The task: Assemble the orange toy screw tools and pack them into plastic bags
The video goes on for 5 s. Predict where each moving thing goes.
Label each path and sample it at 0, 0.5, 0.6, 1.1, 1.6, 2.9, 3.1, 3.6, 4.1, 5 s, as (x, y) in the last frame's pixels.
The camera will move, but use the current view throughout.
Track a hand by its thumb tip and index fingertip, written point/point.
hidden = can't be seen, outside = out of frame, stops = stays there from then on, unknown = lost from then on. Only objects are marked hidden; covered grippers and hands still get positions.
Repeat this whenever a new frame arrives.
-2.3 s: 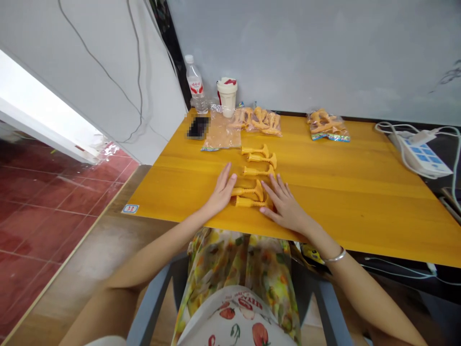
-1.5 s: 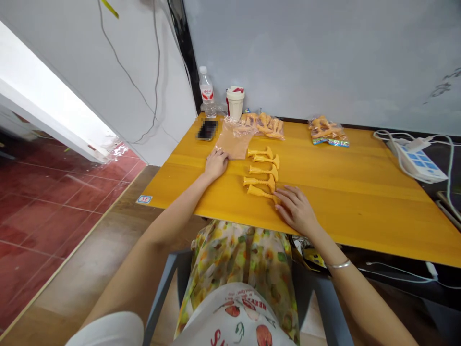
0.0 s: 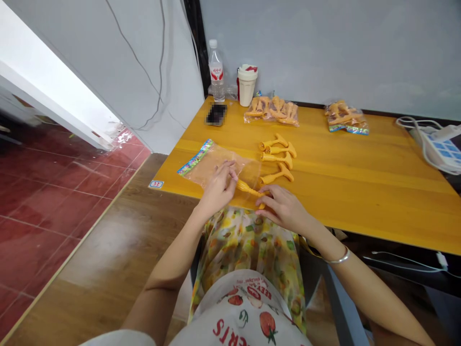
clear plastic bag with colorful header: (216, 168) (225, 170) (228, 168) (229, 171) (223, 172) (236, 172) (236, 170) (237, 177) (237, 177) (233, 173)
orange screw tool with sleeve: (251, 191) (237, 182) (232, 177) (219, 184) (214, 182) (225, 187) (223, 183) (220, 183) (222, 183) (226, 189)
orange screw tool with sleeve: (277, 175) (277, 175) (277, 175) (277, 175) (276, 178) (231, 177) (229, 174) (230, 175) (228, 174) (228, 178)
orange screw tool with sleeve: (277, 159) (277, 159) (277, 159) (277, 159) (277, 159) (277, 159) (277, 159) (277, 163) (292, 186) (235, 168)
left hand: (234, 178)/(236, 180) (251, 187)/(250, 192) (254, 187)/(252, 193) (256, 188)/(255, 193) (246, 185)/(246, 188) (262, 188)/(262, 191) (255, 185)/(256, 184) (265, 195)/(257, 179) (256, 185)/(258, 184) (266, 187)/(268, 190)
right hand: (257, 212)/(257, 204) (242, 201)/(244, 193) (244, 194)/(242, 191) (246, 203)/(238, 202) (286, 181)/(281, 174) (247, 187)/(240, 172) (259, 186)/(251, 183) (282, 167)/(280, 162) (300, 192)/(299, 188) (259, 186)/(254, 172)

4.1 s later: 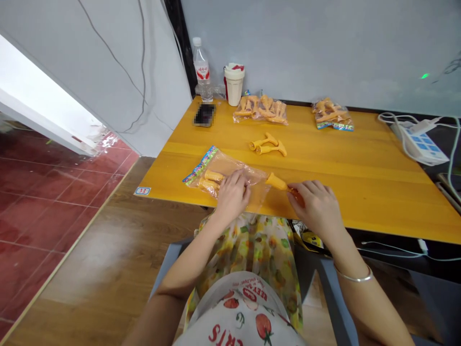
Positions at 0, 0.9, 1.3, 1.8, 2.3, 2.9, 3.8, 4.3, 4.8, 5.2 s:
clear plastic bag with colorful header: (226, 179) (223, 176) (228, 177) (238, 181) (243, 179) (241, 177) stops
orange screw tool with sleeve: (212, 185) (216, 192) (221, 193) hidden hidden (224, 190) (225, 190) (224, 189) stops
orange screw tool with sleeve: (217, 177) (217, 181) (222, 183) hidden hidden (228, 181) (230, 181) (228, 179) (226, 178) (224, 177)
orange screw tool with sleeve: (282, 185) (224, 170) (228, 173) hidden hidden (232, 171) (233, 172) (231, 169) (229, 167) (228, 165)
orange screw tool with sleeve: (272, 149) (272, 149) (272, 149) (272, 149) (270, 150) (302, 177) (270, 176) (258, 175) (256, 171) hidden
orange screw tool with sleeve: (264, 142) (264, 142) (264, 142) (264, 142) (264, 142) (264, 142) (264, 142) (264, 142) (261, 143) (300, 150)
left hand: (247, 185)/(249, 185) (257, 188)/(259, 190) (264, 187)/(266, 191) (245, 183)/(246, 170) (245, 182)/(242, 164) (265, 188)/(259, 176) (263, 183)/(268, 181) (261, 180)/(259, 168) (254, 180)/(251, 163) (272, 182)/(258, 172)
right hand: (290, 191)/(289, 186) (250, 186)/(244, 172) (256, 185)/(253, 188) (264, 175)/(262, 176) (266, 155)/(262, 145) (315, 174)/(322, 167) (273, 179)/(281, 175) (262, 172)/(257, 166) (261, 150)/(252, 141) (303, 149)/(310, 138)

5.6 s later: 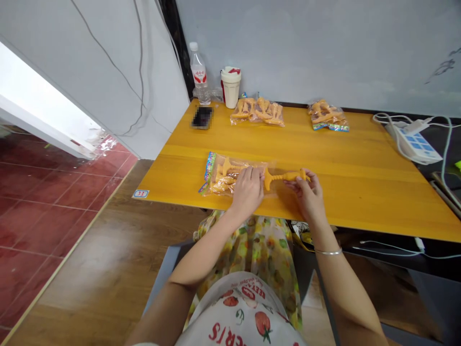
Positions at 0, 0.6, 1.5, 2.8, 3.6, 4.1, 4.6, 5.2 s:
clear plastic bag with colorful header: (235, 177) (238, 178) (240, 173) (277, 120) (285, 110) (285, 116) stops
clear plastic bag with colorful header: (328, 115) (328, 115) (328, 115) (328, 115) (330, 115) (320, 137) (278, 154) (265, 151)
orange screw tool with sleeve: (285, 177) (248, 174) hidden hidden hidden hidden hidden hidden
left hand: (261, 177)/(262, 179) (269, 182)/(269, 186) (246, 210)/(244, 210) (270, 113)/(266, 111) (293, 112)/(289, 106) (279, 140)/(278, 139) (231, 140)/(232, 144) (237, 141)/(239, 144)
right hand: (297, 176)/(303, 172) (258, 189)/(264, 189) (273, 197)/(266, 194) (307, 143)/(303, 153) (318, 129)/(316, 126) (300, 154)/(295, 148) (245, 161)/(240, 145) (296, 147)/(296, 147)

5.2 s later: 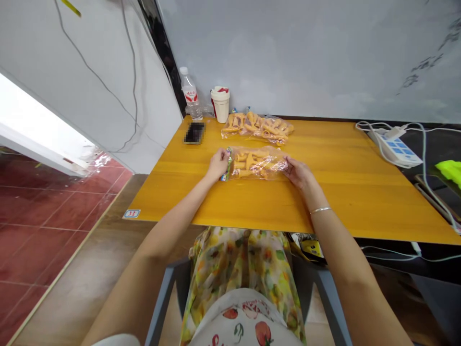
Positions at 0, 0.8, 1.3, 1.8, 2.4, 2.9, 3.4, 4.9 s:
clear plastic bag with colorful header: (254, 163) (239, 139) (240, 107) (264, 100) (252, 119) stops
orange T-handle screw: hidden hidden (270, 148) (279, 154) (285, 152) (267, 145) (262, 162) hidden
orange plastic screw sleeve: hidden hidden hidden (270, 151) (270, 151) (253, 146) (228, 149) (215, 151)
orange plastic screw sleeve: hidden hidden hidden (250, 147) hidden hidden hidden (234, 152)
left hand: (227, 155)/(230, 158) (226, 105)/(227, 106) (229, 59)/(227, 66) (234, 105)/(231, 108) (248, 150)/(250, 146) (251, 155)/(255, 143) (232, 159)/(224, 161) (242, 156)/(246, 153)
right hand: (285, 157)/(284, 158) (273, 161)/(273, 159) (270, 161)/(271, 154) (274, 156)/(275, 154) (281, 151)/(280, 152) (260, 145)/(263, 145) (275, 162)/(268, 166) (253, 146)/(253, 150)

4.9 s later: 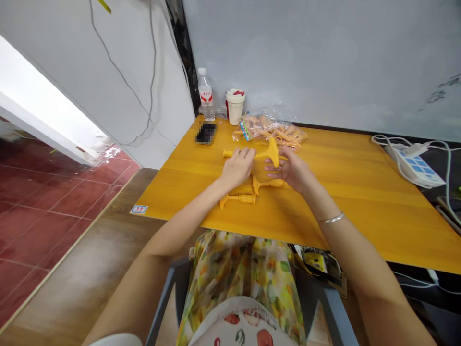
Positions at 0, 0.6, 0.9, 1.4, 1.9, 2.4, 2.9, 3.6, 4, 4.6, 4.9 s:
orange T-handle screw: (268, 153) (285, 165) (282, 167) (285, 168) (288, 174) stops
orange T-handle screw: (251, 165) (251, 165) (251, 165) (235, 176) (261, 194) (307, 180) (306, 178) hidden hidden (282, 175) (282, 175)
orange T-handle screw: (261, 185) (261, 185) (261, 185) (261, 185) (261, 185) (261, 185) (261, 185) (263, 175) (281, 181) (290, 192) (288, 186)
orange plastic screw sleeve: (249, 157) (230, 158) (229, 165) stops
orange plastic screw sleeve: (248, 171) (248, 171) (248, 171) (244, 157) (235, 193) (216, 172) (226, 173) stops
orange plastic screw sleeve: (277, 183) (277, 183) (277, 183) (277, 183) (277, 183) (277, 183) (277, 183) (267, 184) (261, 186) (225, 180) (221, 179)
left hand: (255, 161)/(258, 158) (229, 162)/(223, 161) (229, 168)/(231, 162) (248, 163)/(251, 148) (249, 194)/(246, 195) (218, 172)/(216, 170) (227, 180)/(228, 170) (227, 175)/(230, 166) (259, 190)/(262, 182) (227, 182)/(228, 178) (229, 186)/(232, 178)
right hand: (269, 152)/(268, 156) (298, 172)/(287, 175) (293, 171)/(281, 172) (291, 166)/(281, 161) (261, 198)/(258, 200) (318, 188)/(311, 189) (315, 186)/(302, 181) (269, 179)/(266, 179) (281, 187)/(273, 179) (300, 195)/(291, 196) (301, 190)/(288, 188)

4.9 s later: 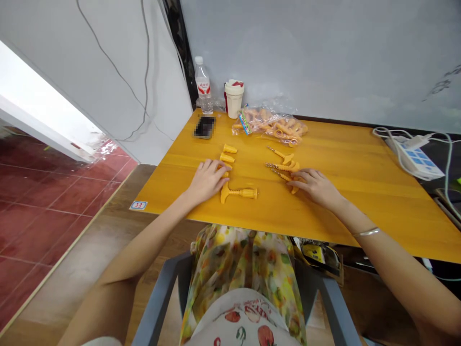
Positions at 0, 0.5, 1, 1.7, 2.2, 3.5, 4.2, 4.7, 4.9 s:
orange T-handle screw: (290, 180) (295, 181) (295, 181) (295, 181) (295, 181) (287, 154) (273, 159) stops
orange T-handle screw: (230, 192) (276, 210) (261, 249) (278, 233) (282, 187) (288, 178) hidden hidden hidden
orange plastic screw sleeve: (249, 193) (256, 209) (234, 238) (255, 227) (237, 192) (253, 168) (253, 180) (249, 174) (250, 176)
left hand: (230, 180)/(232, 172) (267, 218)/(267, 205) (257, 230)/(246, 234) (259, 236)/(256, 224) (240, 195)/(244, 191) (257, 170)/(258, 166) (263, 186)/(263, 179) (260, 177)/(260, 175) (259, 178)/(260, 176)
right hand: (302, 184)/(289, 182) (287, 195)/(273, 200) (264, 286)/(273, 264) (277, 251)/(285, 249) (284, 200)/(284, 200) (290, 163)/(291, 164) (272, 171)/(269, 165) (280, 170)/(272, 158) (276, 177)/(266, 168)

